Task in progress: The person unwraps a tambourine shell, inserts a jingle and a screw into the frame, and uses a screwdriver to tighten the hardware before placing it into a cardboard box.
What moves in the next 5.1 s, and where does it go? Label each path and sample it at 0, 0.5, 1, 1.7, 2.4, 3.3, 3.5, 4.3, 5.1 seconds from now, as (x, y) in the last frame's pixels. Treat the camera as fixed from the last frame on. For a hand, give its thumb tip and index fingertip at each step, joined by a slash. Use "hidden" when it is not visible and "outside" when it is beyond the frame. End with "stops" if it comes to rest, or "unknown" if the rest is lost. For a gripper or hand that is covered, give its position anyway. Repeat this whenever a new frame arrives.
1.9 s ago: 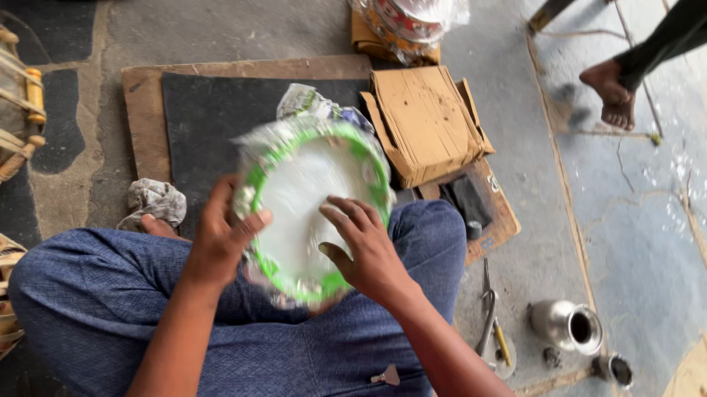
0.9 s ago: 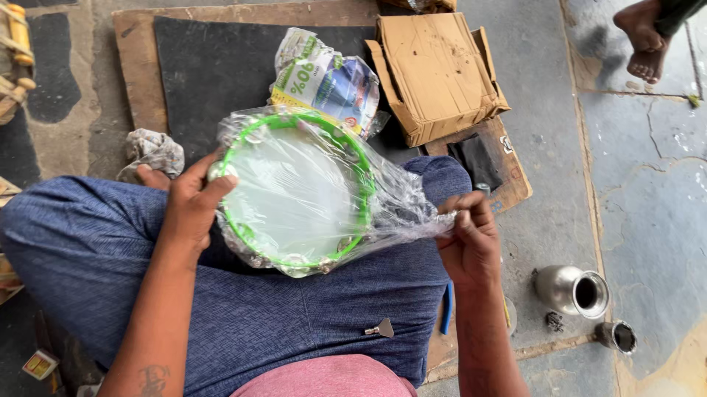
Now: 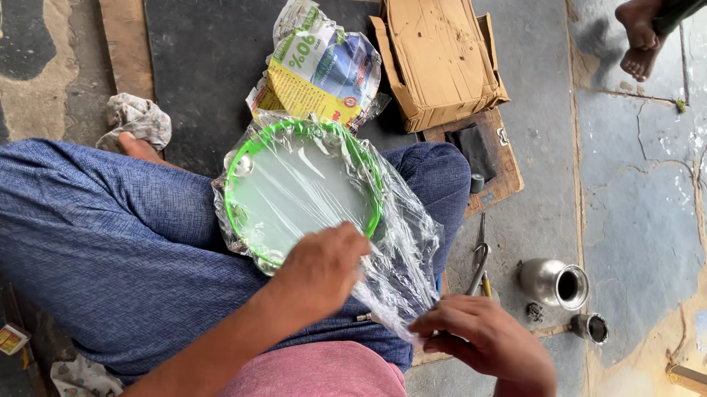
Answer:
green tambourine: (303, 194) (303, 194) (303, 194) (333, 220) (412, 219) (487, 153) (473, 152) (335, 204) (350, 194)
clear plastic wrap: (348, 221) (333, 216) (312, 232) (441, 203) (336, 203) (294, 109) (303, 119) (315, 113) (315, 113)
left hand: (356, 272)/(363, 254) (348, 280)/(347, 266) (287, 263)/(308, 248) (246, 173)/(250, 115) (119, 138)/(136, 156) (225, 147)/(231, 125) (284, 179)/(273, 181) (331, 145)/(319, 102) (305, 286)/(269, 235)
right hand: (424, 347)/(416, 330) (408, 313)/(416, 283) (471, 337)/(468, 331) (382, 280)/(368, 248) (515, 237)/(497, 206) (554, 203)/(538, 167) (551, 201)/(531, 169) (374, 250)/(375, 200) (456, 186)/(429, 180)

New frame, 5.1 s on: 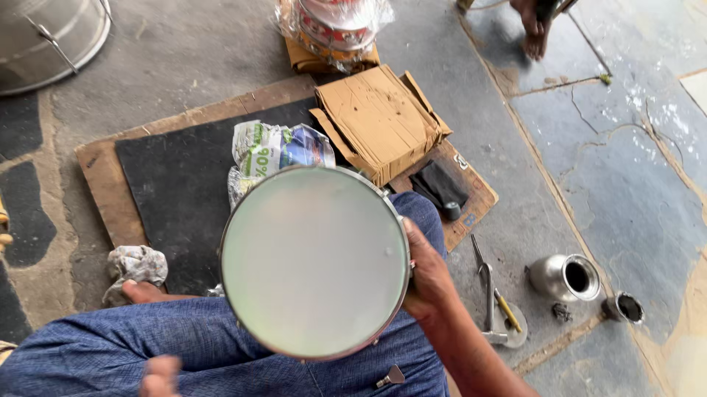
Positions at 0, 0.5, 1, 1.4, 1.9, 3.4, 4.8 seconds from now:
green tambourine: (316, 262) (309, 313) (304, 307) (310, 300) (302, 297) (304, 288) (302, 278)
small metal tuning key: (390, 377) (390, 377) (390, 377) (385, 370) (388, 297) (390, 330) (404, 309)
left hand: (294, 367)/(244, 332) (334, 264)/(321, 228) (314, 247)/(314, 243) (300, 251)/(325, 252) (309, 256)/(321, 222) (312, 239)/(305, 238) (330, 240)/(322, 235)
right hand: (408, 224)/(383, 225) (334, 305)/(326, 276) (443, 275)/(436, 244) (385, 388)/(386, 371) (390, 313)/(378, 283) (339, 345)/(336, 292) (354, 300)/(359, 296)

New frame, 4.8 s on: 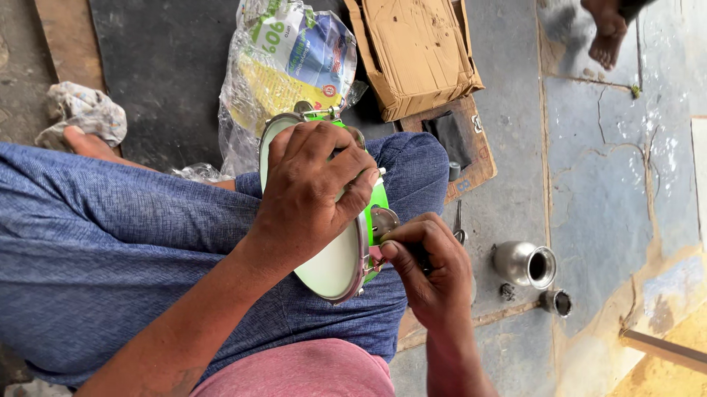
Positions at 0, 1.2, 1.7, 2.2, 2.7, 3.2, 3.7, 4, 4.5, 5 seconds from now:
green tambourine: (329, 210) (342, 216) (350, 219) (354, 217) (352, 217) (341, 202) (331, 196) (332, 197) (338, 205) (341, 203)
small metal tuning key: (425, 269) (431, 276) (439, 266) (444, 268) (429, 257) (425, 268) (401, 295) (398, 289) (431, 306) (430, 246)
left hand: (375, 176)/(367, 167) (367, 178)/(361, 165) (367, 178)/(362, 171) (367, 178)/(364, 170) (368, 180)/(363, 171) (373, 260)/(372, 228) (365, 254)/(361, 242) (359, 282)/(365, 237) (360, 280)/(365, 251) (365, 280)/(379, 236)
right hand: (378, 247)/(384, 244) (384, 250)/(381, 242) (385, 248)/(387, 243) (387, 252)/(388, 238) (382, 243)/(383, 236) (378, 249)/(378, 238) (348, 287)/(364, 266) (353, 273)/(374, 260) (384, 290)/(398, 275) (378, 250)/(386, 243)

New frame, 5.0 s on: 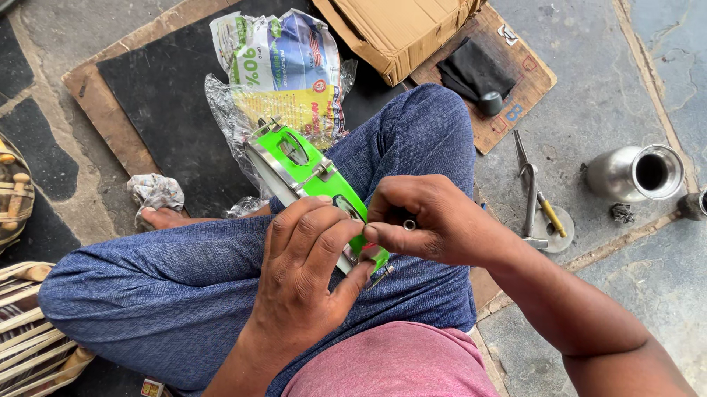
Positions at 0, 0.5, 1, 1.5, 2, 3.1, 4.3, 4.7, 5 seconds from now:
green tambourine: (317, 198) (313, 193) (313, 179) (298, 186) (289, 192) (285, 197) (298, 214) (290, 220) (293, 220)
small metal tuning key: (409, 224) (421, 181) (391, 217) (344, 234) (354, 236) (372, 233) (412, 233) (369, 206) (360, 202)
left hand: (370, 267)/(358, 224) (370, 261)/(372, 221) (371, 238)/(363, 216) (322, 234)/(320, 213) (315, 224)/(325, 207) (301, 229)/(324, 203) (320, 164)/(307, 140) (303, 208)/(305, 189) (298, 213)/(306, 192)
right hand: (369, 236)/(383, 224) (396, 223)/(397, 181) (402, 221)/(406, 206) (349, 244)/(350, 223) (359, 239)/(364, 233) (376, 211)/(390, 245) (415, 221)/(422, 248) (378, 212)/(372, 197) (367, 199)/(356, 184)

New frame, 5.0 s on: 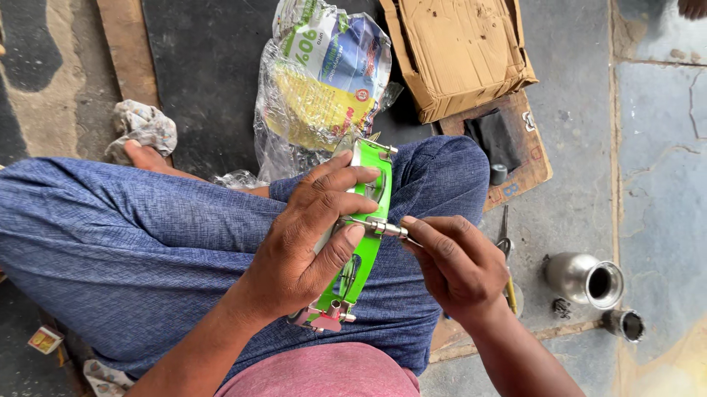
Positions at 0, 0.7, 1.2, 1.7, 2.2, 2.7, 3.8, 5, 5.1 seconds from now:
green tambourine: (349, 232) (335, 232) (340, 233) stops
left hand: (359, 227)/(370, 209) (349, 219)/(348, 206) (357, 229)/(354, 220) (354, 236)/(350, 226) (352, 237)/(348, 226) (354, 235)/(349, 225) (357, 229)/(356, 218) (351, 223)/(348, 213) (353, 228)/(350, 216)
right hand: (407, 233)/(409, 217) (392, 236)/(398, 224) (396, 244)/(386, 224) (409, 225)/(400, 256) (422, 225)/(401, 261) (412, 223)/(399, 241) (413, 216)/(414, 246) (411, 221)/(409, 248) (405, 235)/(406, 254)

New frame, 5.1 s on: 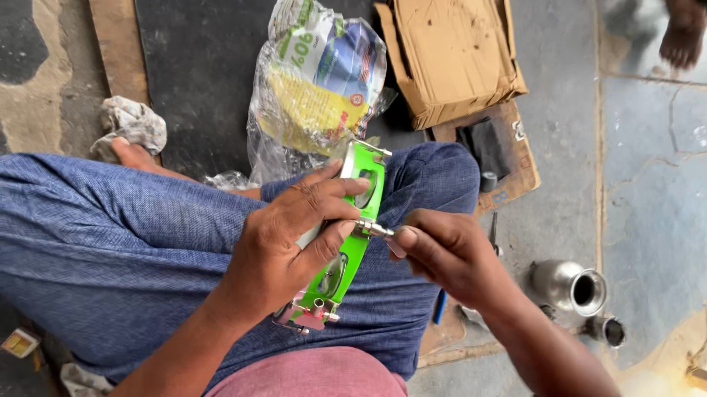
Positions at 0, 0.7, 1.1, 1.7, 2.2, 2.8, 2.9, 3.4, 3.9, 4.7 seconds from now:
green tambourine: (338, 236) (351, 236) (337, 240) (369, 254) (374, 222) (360, 221) (362, 222) (364, 222) (358, 222) (351, 219)
small metal tuning key: (391, 237) (401, 245) (442, 205) hidden hidden (418, 264) (413, 268) (407, 271) (405, 259) (401, 253)
left hand: (353, 227)/(350, 215) (356, 239)/(359, 200) (336, 232)/(333, 186) (356, 327)/(312, 220) (362, 366)/(288, 250) (384, 290)/(357, 206) (381, 286)/(357, 210) (358, 258)/(365, 208) (353, 252)/(354, 200) (355, 250)/(352, 199)
right hand: (403, 235)/(404, 254) (409, 251)/(408, 265) (468, 211)/(454, 208) (445, 231)/(419, 223) (420, 257)/(404, 240) (427, 277)/(444, 242) (416, 280)/(441, 257) (407, 271)/(434, 273) (401, 264)/(413, 255) (388, 254)/(406, 242)

